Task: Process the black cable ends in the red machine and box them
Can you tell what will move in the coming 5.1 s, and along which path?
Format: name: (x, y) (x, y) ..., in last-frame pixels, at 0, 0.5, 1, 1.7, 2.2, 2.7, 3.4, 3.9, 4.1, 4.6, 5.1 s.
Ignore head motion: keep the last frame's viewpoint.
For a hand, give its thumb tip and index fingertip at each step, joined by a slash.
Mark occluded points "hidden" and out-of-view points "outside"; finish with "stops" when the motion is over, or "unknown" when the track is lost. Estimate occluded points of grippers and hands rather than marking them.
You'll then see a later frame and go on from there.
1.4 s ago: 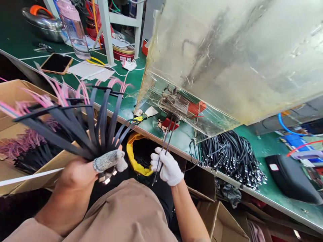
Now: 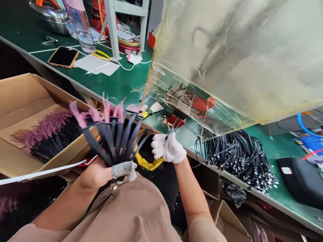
bundle of black cables with pink wire ends: (112, 138) (132, 155) (118, 150) (133, 134) (139, 128) (165, 112) (165, 120) (113, 123) (59, 127) (101, 124) (103, 123)
pair of black cables: hidden hidden hidden hidden hidden (244, 147) (257, 153) (204, 132) (169, 150) (170, 134) (171, 132)
left hand: (139, 164)/(131, 174) (140, 177)/(134, 184) (130, 174)/(126, 181) (151, 153)/(142, 156) (163, 145)/(154, 145) (174, 129)/(170, 127) (178, 134)/(172, 141) unknown
right hand: (169, 127)/(156, 134) (156, 139)/(153, 140) (159, 148)/(161, 152) (224, 143)/(224, 143) (240, 139)/(236, 140) (255, 135)/(249, 136) (237, 154)/(242, 149) (186, 153)/(181, 148) (166, 157)/(162, 154) (171, 120)/(171, 120) (173, 120)/(171, 115)

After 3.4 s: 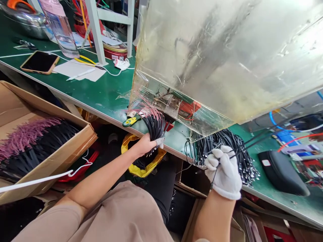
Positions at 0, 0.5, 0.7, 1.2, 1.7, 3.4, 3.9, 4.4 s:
bundle of black cables with pink wire ends: (153, 124) (94, 133) (25, 142) (76, 137) (80, 133) (115, 168) (109, 169) (102, 143)
pair of black cables: (236, 151) (191, 134) (159, 154) (159, 139) (160, 136) (158, 132) stops
right hand: (221, 153)/(225, 148) (176, 155)/(170, 151) (157, 161)/(152, 159) (160, 124)/(160, 124) (162, 123)/(160, 119) (160, 142)/(158, 143) unknown

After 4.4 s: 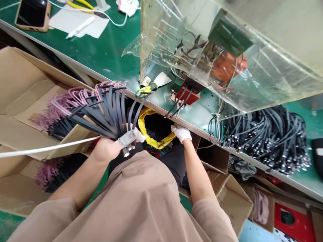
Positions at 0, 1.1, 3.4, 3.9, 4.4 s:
bundle of black cables with pink wire ends: (107, 116) (173, 95) (64, 114) (66, 116) (66, 116)
left hand: (141, 133)/(136, 134) (180, 114)/(179, 113) (65, 102)/(67, 105) (123, 108)/(120, 104) (156, 110)/(155, 105)
right hand: (171, 125)/(172, 129) (188, 106)/(187, 105) (160, 135)/(161, 128) (168, 133)/(168, 126) (196, 131)/(200, 125)

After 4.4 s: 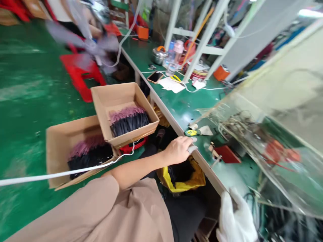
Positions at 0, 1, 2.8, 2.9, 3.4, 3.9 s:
scraper with yellow-green handle: (197, 132) (213, 142) hidden (214, 135) (232, 157) (195, 132)
left hand: (196, 150)/(196, 146) (199, 144)/(202, 138) unknown
right hand: (228, 197)/(233, 193) (211, 179)/(225, 173) (212, 179)/(223, 173) (212, 179)/(224, 173) (211, 178)/(223, 173) (239, 163)/(242, 160)

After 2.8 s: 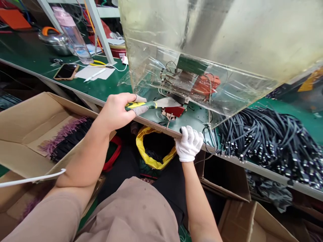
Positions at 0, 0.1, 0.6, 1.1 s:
scraper with yellow-green handle: hidden (150, 100) (176, 110) (137, 108)
right hand: (180, 138)/(183, 127) (179, 138)/(183, 127) (179, 138)/(183, 127) (191, 112)/(193, 108)

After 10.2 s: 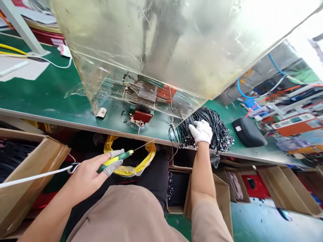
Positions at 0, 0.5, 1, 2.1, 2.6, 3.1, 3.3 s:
scraper with yellow-green handle: (129, 153) (102, 119) (107, 103) (116, 142) (115, 138) (102, 128) (101, 128)
pair of black cables: hidden hidden hidden (209, 133) (149, 138) (141, 133) (141, 132)
left hand: (107, 166)/(118, 154) (92, 135)/(96, 127) (117, 106)/(120, 105) (111, 154)/(116, 150) (102, 155)/(109, 145) (88, 143)/(92, 129) (87, 143)/(90, 130)

